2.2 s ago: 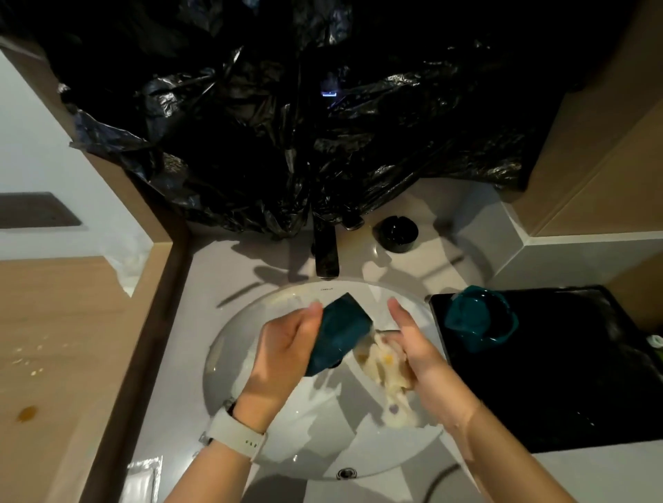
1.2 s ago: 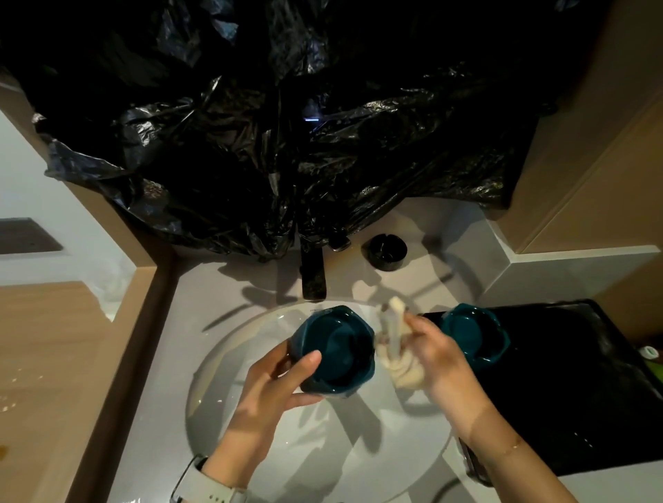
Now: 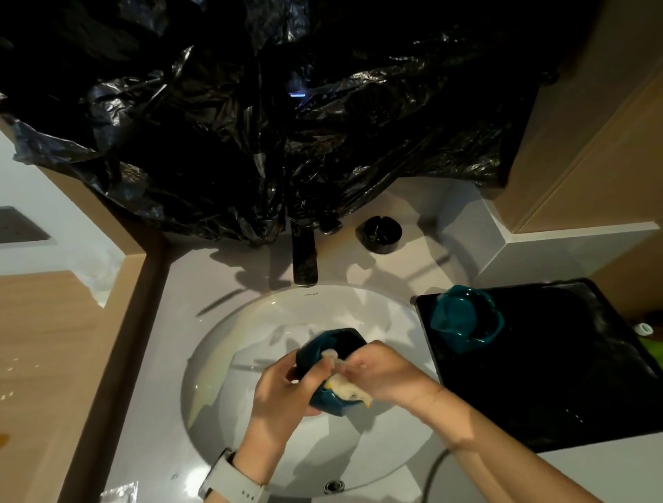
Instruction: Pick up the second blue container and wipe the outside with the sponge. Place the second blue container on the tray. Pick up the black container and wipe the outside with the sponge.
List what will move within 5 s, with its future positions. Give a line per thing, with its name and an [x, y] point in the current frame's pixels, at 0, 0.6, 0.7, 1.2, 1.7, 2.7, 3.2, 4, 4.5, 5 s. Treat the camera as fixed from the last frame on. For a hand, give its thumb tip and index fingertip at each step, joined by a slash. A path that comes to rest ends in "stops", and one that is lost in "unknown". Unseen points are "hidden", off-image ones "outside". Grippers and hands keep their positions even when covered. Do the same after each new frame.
teal faceted container: [331, 368] [475, 351] [518, 363] [567, 371] [576, 366] [534, 314] stops
cream patterned sponge cloth: [345, 384] [592, 368] [644, 360] outside outside [615, 299] [490, 260] [437, 328] [435, 339] [388, 351]
small round black container: [381, 234] [381, 234] [381, 234] [381, 234] [381, 234] [381, 234] [382, 233] [372, 308] [345, 329] [345, 352]
left hand: [333, 360]/[329, 360] [462, 343]/[434, 325] [515, 351]/[476, 333] [563, 357]/[539, 346] [602, 411]/[588, 372] [459, 284]/[464, 273] [372, 236]/[361, 242] [372, 336]/[364, 291] [347, 348]/[338, 316] [332, 323]/[361, 325]
right hand: [336, 367]/[351, 389] [630, 337]/[576, 325] [653, 336]/[624, 322] outside outside [603, 285]/[600, 275] [477, 253]/[475, 246] [428, 316]/[430, 305] [427, 324]/[427, 314] [372, 343]/[379, 335]

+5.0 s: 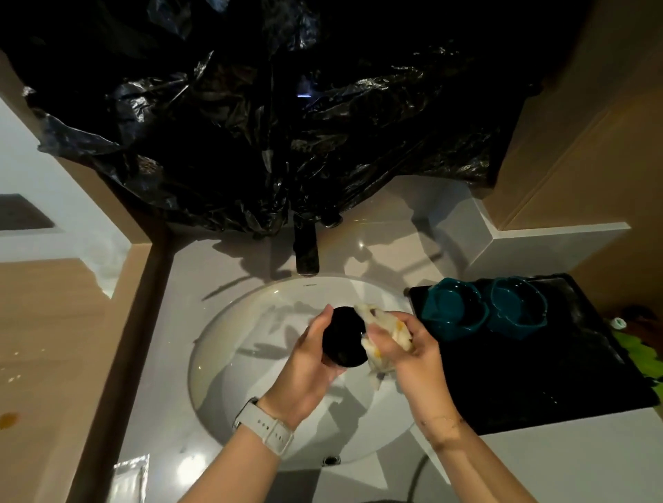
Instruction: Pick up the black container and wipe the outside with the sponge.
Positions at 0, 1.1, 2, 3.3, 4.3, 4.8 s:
cream patterned sponge cloth: [384, 336] [345, 347] [360, 356] [350, 322] [380, 321] [369, 329]
small round black container: [345, 337] [338, 349] [351, 352] [339, 318] [360, 345] [352, 353]
left hand: [334, 310]/[360, 314] [329, 318]/[357, 329] [341, 318]/[365, 331] [324, 285]/[353, 298] [362, 324]/[364, 315] [348, 334]/[357, 327]
right hand: [370, 329]/[376, 321] [353, 343]/[338, 341] [356, 340]/[340, 335] [350, 310]/[344, 303] [361, 319]/[371, 321] [355, 330]/[361, 316]

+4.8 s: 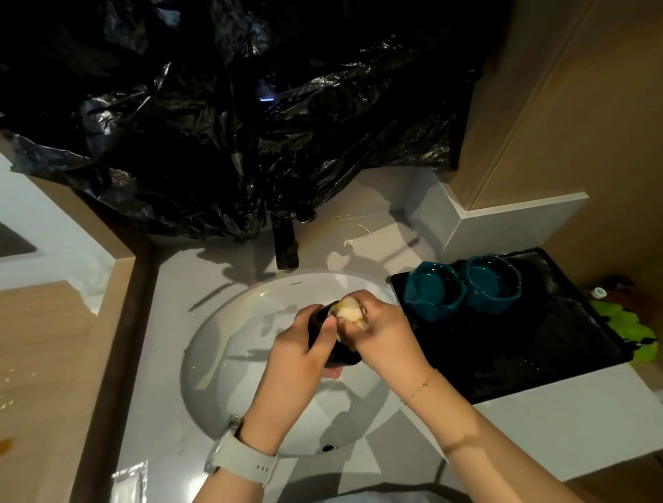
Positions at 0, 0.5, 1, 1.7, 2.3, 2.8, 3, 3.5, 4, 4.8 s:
cream patterned sponge cloth: [348, 312] [352, 324] [352, 331] [362, 304] [346, 315] [329, 320] [339, 320] [337, 313] [333, 346] [324, 295]
small round black container: [333, 335] [340, 347] [330, 332] [341, 328] [323, 329] [313, 348] [326, 343] [320, 334] [321, 301] [308, 320]
left hand: [327, 317]/[336, 311] [330, 328]/[327, 317] [317, 318]/[324, 313] [353, 346]/[334, 340] [320, 321]/[334, 328] [311, 338]/[326, 338] [320, 332]/[333, 337] [306, 325]/[321, 329] [315, 313]/[325, 317] [291, 312]/[312, 302]
right hand: [335, 314]/[340, 302] [351, 328]/[346, 316] [339, 326]/[336, 327] [361, 292]/[336, 305] [333, 332]/[330, 309] [317, 350]/[315, 327] [331, 316]/[326, 306] [327, 303]/[322, 308] [330, 323]/[319, 319] [326, 318]/[315, 296]

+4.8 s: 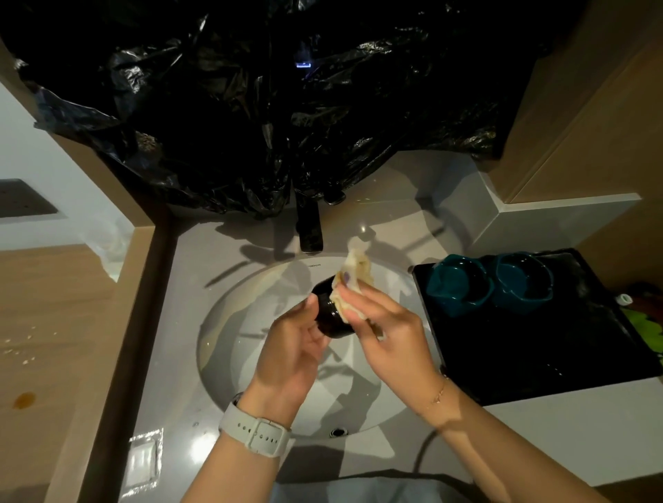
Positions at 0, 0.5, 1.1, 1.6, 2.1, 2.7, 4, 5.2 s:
cream patterned sponge cloth: [352, 284] [349, 295] [342, 299] [382, 335] [378, 337] [352, 307] [380, 316] [383, 316]
small round black container: [333, 308] [319, 309] [319, 313] [336, 310] [341, 320] [343, 329] [381, 323] [392, 320]
left hand: [316, 298]/[338, 289] [293, 305]/[315, 295] [301, 314]/[316, 304] [332, 335]/[347, 329] [320, 307]/[322, 296] [336, 314]/[348, 312] [360, 299]/[373, 309] [375, 302]/[379, 311]
right hand: [352, 308]/[343, 283] [349, 317]/[334, 297] [341, 310]/[330, 286] [368, 284]/[367, 309] [365, 310]/[363, 308] [341, 333]/[341, 321] [397, 320]/[391, 337] [391, 309]/[389, 318]

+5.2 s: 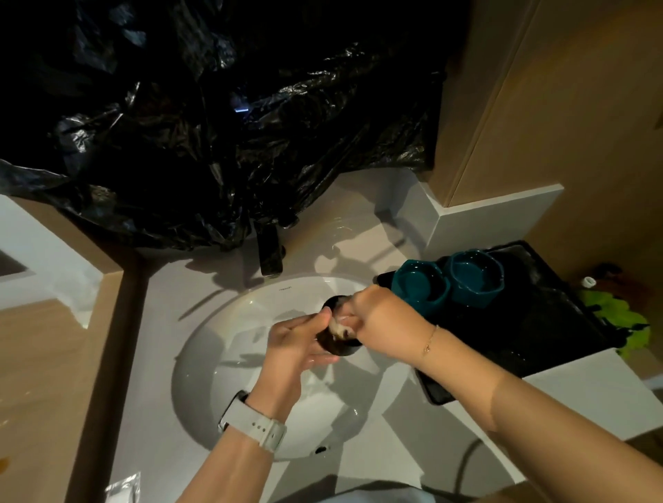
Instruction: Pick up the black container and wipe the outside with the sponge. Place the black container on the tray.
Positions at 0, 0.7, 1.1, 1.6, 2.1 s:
cream patterned sponge cloth: [341, 326] [567, 315] [633, 267] [603, 259] [502, 247]
small round black container: [339, 326] [492, 277] [567, 241] [531, 246] [536, 226]
left hand: [330, 313]/[338, 322] [451, 270]/[452, 275] [531, 228]/[519, 250] [496, 240]/[488, 239] [422, 255]/[422, 253]
right hand: [347, 318]/[347, 327] [590, 284]/[555, 282] [634, 255]/[621, 250] [598, 257]/[598, 248] [498, 253]/[495, 242]

